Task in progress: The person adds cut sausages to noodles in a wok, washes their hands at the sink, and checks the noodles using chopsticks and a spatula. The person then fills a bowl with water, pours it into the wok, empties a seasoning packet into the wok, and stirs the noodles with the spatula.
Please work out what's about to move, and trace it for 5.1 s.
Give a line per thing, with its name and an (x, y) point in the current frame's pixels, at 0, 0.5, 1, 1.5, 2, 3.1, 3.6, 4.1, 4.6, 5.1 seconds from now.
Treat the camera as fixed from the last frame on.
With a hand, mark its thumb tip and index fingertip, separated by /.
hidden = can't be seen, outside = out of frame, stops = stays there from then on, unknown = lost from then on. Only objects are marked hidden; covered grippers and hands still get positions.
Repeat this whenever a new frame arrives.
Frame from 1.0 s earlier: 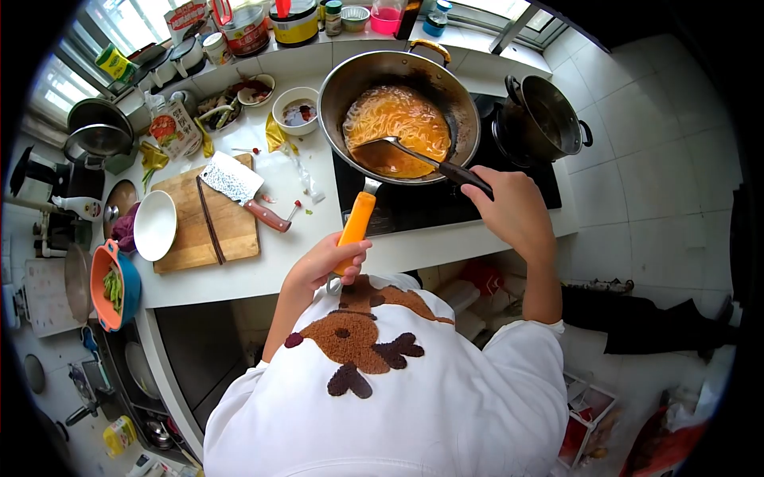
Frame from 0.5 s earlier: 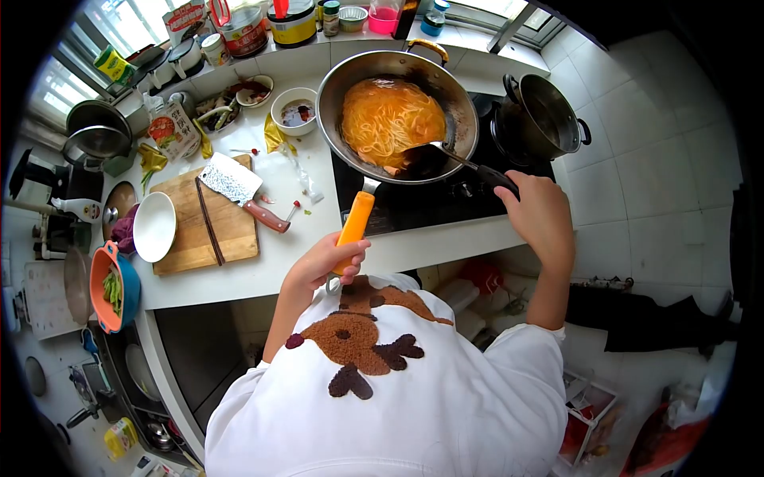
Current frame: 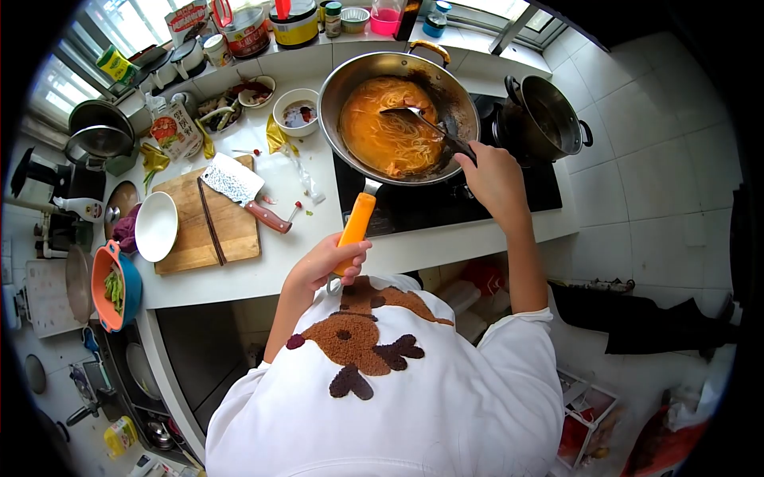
metal spatula with black handle: (437, 129) (448, 164) (463, 183) (431, 144) (470, 158) (433, 145) (438, 147) (436, 124) (432, 164) (447, 111)
right hand: (461, 153)/(474, 158) (496, 193)/(505, 190) (515, 208)/(520, 193) (478, 177)/(479, 158) (522, 188)/(518, 161) (473, 179)/(474, 153) (476, 182)/(478, 159) (464, 156)/(470, 137) (481, 199)/(481, 171) (474, 141)/(480, 124)

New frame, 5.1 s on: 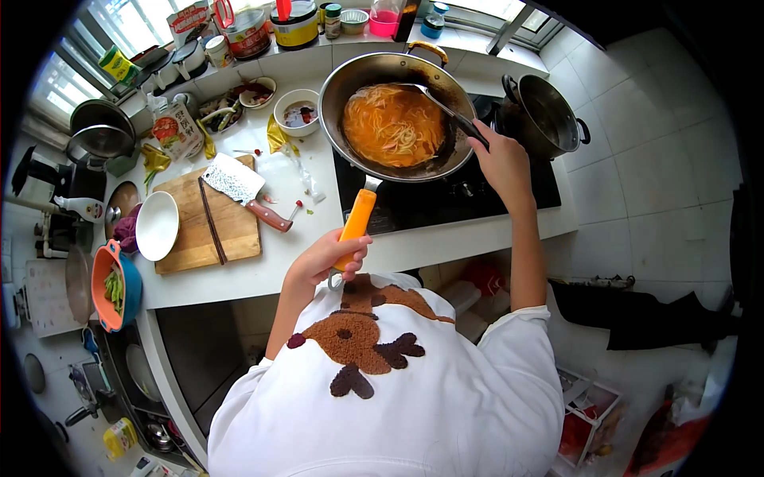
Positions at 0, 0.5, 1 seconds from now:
metal spatula with black handle: (445, 109) (440, 139) (440, 151)
right hand: (472, 137)/(478, 121) (479, 164)/(480, 146) (481, 185)/(491, 176)

